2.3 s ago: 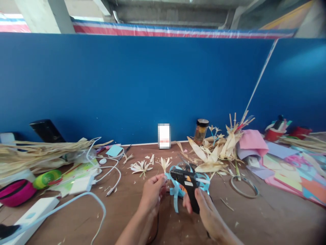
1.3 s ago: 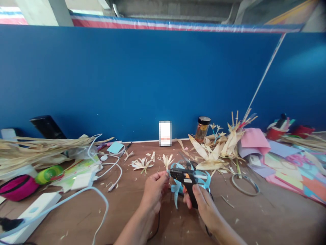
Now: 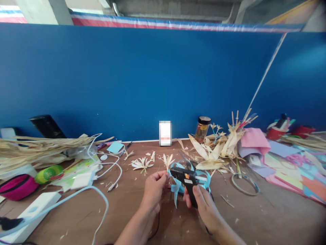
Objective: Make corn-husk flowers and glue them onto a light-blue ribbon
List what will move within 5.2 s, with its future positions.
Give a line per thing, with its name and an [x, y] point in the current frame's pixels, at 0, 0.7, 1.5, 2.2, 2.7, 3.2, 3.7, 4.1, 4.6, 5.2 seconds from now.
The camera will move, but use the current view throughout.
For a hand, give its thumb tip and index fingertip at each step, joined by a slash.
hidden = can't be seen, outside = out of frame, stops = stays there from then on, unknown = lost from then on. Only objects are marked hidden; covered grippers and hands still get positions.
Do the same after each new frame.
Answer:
black hot glue gun: [187, 179] [187, 179] [184, 175] [182, 173] [181, 172] [181, 172] [181, 172] [182, 171] [184, 170] [187, 169]
left hand: [171, 173]/[170, 175] [171, 173]/[171, 175] [169, 172]/[169, 173] [165, 169]/[165, 169] stops

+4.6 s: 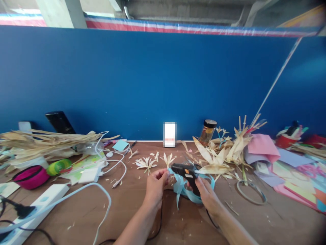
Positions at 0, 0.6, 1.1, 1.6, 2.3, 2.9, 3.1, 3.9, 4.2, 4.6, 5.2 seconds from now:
black hot glue gun: [188, 173] [191, 172] [189, 173] [187, 173] [187, 172] [187, 173] [187, 173] [192, 171] [195, 166] [192, 164] [189, 170]
right hand: [194, 177]/[187, 186] [198, 174]/[189, 183] [196, 175]/[188, 182] [195, 176]/[189, 186] [194, 177]/[192, 186] [194, 177]/[191, 187] [193, 177]/[190, 186] [197, 176]/[190, 182] [203, 169]/[191, 176] [193, 171]/[188, 171] [187, 180]/[184, 177]

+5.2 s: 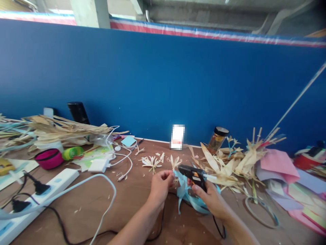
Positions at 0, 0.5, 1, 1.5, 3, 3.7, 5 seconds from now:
right hand: [193, 185]/[190, 182] [195, 182]/[190, 185] [196, 183]/[194, 190] stops

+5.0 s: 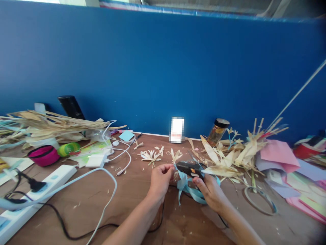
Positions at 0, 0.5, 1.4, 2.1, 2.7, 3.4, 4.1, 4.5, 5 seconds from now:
black hot glue gun: [193, 171] [194, 170] [193, 172] [194, 170] [194, 172] [197, 169] [259, 190] [258, 197] [266, 197]
light-blue ribbon: [189, 186] [189, 187] [189, 187] [190, 187] [189, 187] [190, 186] [199, 185] stops
right hand: [195, 176]/[193, 182] [195, 176]/[194, 182] [194, 177]/[191, 179] [195, 176]/[193, 181] [195, 176]/[192, 181] [196, 175]/[194, 181] [257, 199]/[258, 194] [261, 207]/[266, 198] [274, 210]/[275, 205]

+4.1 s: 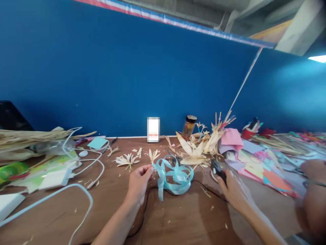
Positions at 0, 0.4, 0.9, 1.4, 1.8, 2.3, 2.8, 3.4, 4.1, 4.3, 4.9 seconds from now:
black hot glue gun: [218, 169] [219, 175] [223, 174] [224, 178] stops
small corn-husk flower: [152, 156] [151, 155] [152, 155] [154, 157] [156, 157] [157, 158] stops
left hand: [154, 167]/[154, 167] [154, 167]/[153, 167] [154, 167]/[153, 167] [156, 168]/[155, 168] [157, 168]/[157, 169] [157, 169]/[157, 170] [156, 171]/[158, 173] [156, 171]/[159, 167] stops
right hand: [218, 176]/[219, 173] [221, 182]/[224, 174] [229, 181]/[230, 177] [205, 177]/[206, 168] [158, 169]/[157, 171] [160, 167]/[158, 173] [159, 168]/[157, 173] [159, 168]/[155, 167] [161, 167]/[160, 172] [159, 167]/[158, 172] [160, 168]/[157, 170]

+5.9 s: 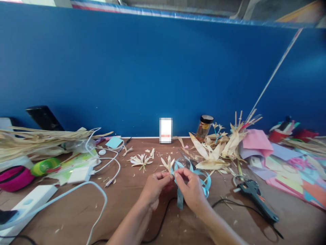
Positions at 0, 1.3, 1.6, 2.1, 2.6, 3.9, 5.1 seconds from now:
left hand: [174, 175]/[173, 179] [175, 176]/[173, 177] [174, 177]/[173, 178] [175, 180]/[171, 180] [176, 178]/[171, 181] [173, 177]/[169, 180] [172, 175]/[166, 179]
right hand: [177, 173]/[174, 177] [178, 174]/[176, 177] [178, 174]/[176, 179] [178, 177]/[176, 180] [178, 176]/[176, 180] [178, 173]/[176, 174] [169, 180]/[170, 186]

